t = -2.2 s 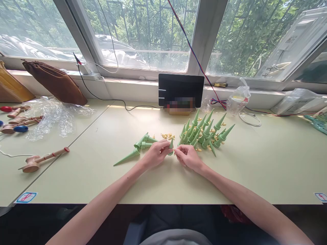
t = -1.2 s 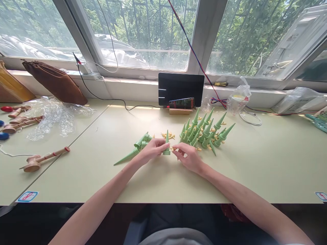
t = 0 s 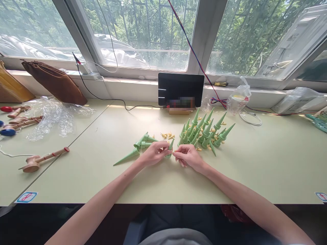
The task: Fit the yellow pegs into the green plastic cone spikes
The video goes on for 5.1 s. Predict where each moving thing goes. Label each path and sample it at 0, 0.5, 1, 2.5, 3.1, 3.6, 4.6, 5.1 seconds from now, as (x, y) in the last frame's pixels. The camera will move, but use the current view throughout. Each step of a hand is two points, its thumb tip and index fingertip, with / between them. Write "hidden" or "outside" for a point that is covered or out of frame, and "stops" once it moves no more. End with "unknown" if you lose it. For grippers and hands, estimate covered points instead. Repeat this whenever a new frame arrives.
left hand: (171, 151)/(163, 154) (172, 148)/(163, 153) (172, 145)/(161, 151) (172, 147)/(165, 153) (173, 148)/(165, 154) (174, 150)/(162, 154) (172, 144)/(165, 151) (174, 145)/(165, 152)
right hand: (174, 153)/(177, 158) (173, 150)/(176, 155) (174, 152)/(174, 151) (173, 154)/(173, 155) (174, 154)/(174, 157) (173, 154)/(175, 160) (175, 153)/(172, 150) (175, 154)/(171, 154)

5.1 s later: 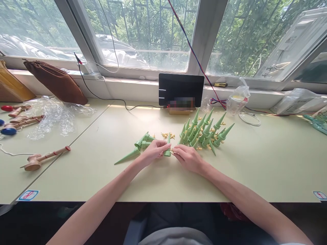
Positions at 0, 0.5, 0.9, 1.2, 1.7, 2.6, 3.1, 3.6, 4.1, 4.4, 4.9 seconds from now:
small yellow peg: (173, 151) (173, 153) (174, 153) (174, 153) (174, 153) (171, 150) (172, 151) (172, 154) (171, 156) (170, 158) (171, 159)
left hand: (174, 144)/(166, 152) (174, 147)/(164, 153) (173, 149)/(163, 154) (173, 150)/(165, 154) (173, 151)/(169, 156) (172, 145)/(160, 151) (173, 146)/(163, 153) (173, 148)/(164, 155) (174, 149)/(168, 156) (173, 150)/(169, 158) (173, 151)/(172, 158)
right hand: (175, 153)/(171, 153) (175, 154)/(173, 157) (175, 153)/(175, 158) (173, 153)/(176, 158) (174, 151)/(177, 157) (173, 153)/(172, 155) (174, 153)/(174, 158) (174, 155)/(174, 160) (172, 156)/(174, 161) stops

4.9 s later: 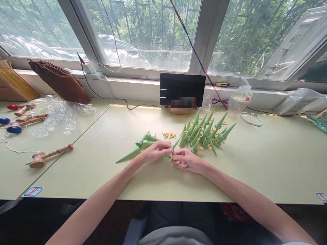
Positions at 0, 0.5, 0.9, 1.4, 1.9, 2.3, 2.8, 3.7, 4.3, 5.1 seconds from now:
small yellow peg: (172, 158) (172, 153) (172, 153) (172, 154) (173, 155) (173, 155) (173, 153) (175, 152) (175, 152) (173, 156)
left hand: (173, 151)/(172, 158) (173, 145)/(166, 152) (173, 144)/(168, 152) (173, 146)/(166, 154) (174, 148)/(168, 156) (174, 149)/(170, 156) (175, 149)/(170, 155) (174, 152)/(173, 152) (174, 151)/(174, 152) (171, 149)/(170, 144)
right hand: (173, 158)/(174, 162) (172, 153)/(172, 156) (173, 155)/(172, 154) (173, 155)/(174, 160) (172, 155)/(176, 162) (172, 156)/(176, 160) (174, 154)/(176, 158) (175, 153)/(178, 158) (175, 152)/(178, 158) (177, 150)/(176, 152)

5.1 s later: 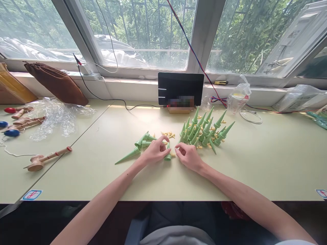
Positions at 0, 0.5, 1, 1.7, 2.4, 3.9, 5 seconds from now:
green plastic cone spike: (168, 152) (168, 153) (168, 153) (168, 153) (168, 153) (168, 154) (167, 143)
small yellow peg: (173, 156) (173, 156) (173, 156) (173, 156) (173, 156) (172, 156) (172, 145)
small yellow peg: hidden hidden hidden hidden (163, 138) (178, 145) (177, 144)
left hand: (170, 149)/(169, 144) (164, 137)/(161, 140) (161, 138)/(164, 139) (163, 137)/(164, 140) (163, 137)/(165, 141) (172, 151)/(171, 154) (169, 143)/(171, 143)
right hand: (176, 150)/(175, 152) (176, 147)/(179, 152) (176, 149)/(184, 156) (175, 151)/(178, 156) (176, 150)/(179, 156) (178, 148)/(176, 147) (178, 147)/(176, 147)

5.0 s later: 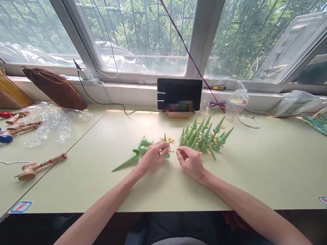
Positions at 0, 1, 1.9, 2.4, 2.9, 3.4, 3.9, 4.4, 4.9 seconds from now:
small yellow peg: (171, 151) (172, 155) (173, 155) (172, 156) (173, 155) (173, 155) (172, 156) stops
small yellow peg: (177, 150) (175, 153) (175, 154) (175, 154) (176, 156) stops
left hand: (168, 149)/(171, 149) (169, 150)/(173, 150) (171, 152)/(174, 152) (171, 152)/(174, 153) (171, 152)/(174, 152) (170, 151)/(173, 153) (171, 153)/(174, 154) stops
right hand: (178, 153)/(176, 153) (174, 156)/(173, 154) (175, 154)/(176, 160) (174, 155)/(182, 163) (172, 158)/(181, 164) (173, 157)/(172, 158) (174, 156)/(183, 165) (172, 158)/(172, 159) (172, 157)/(182, 165)

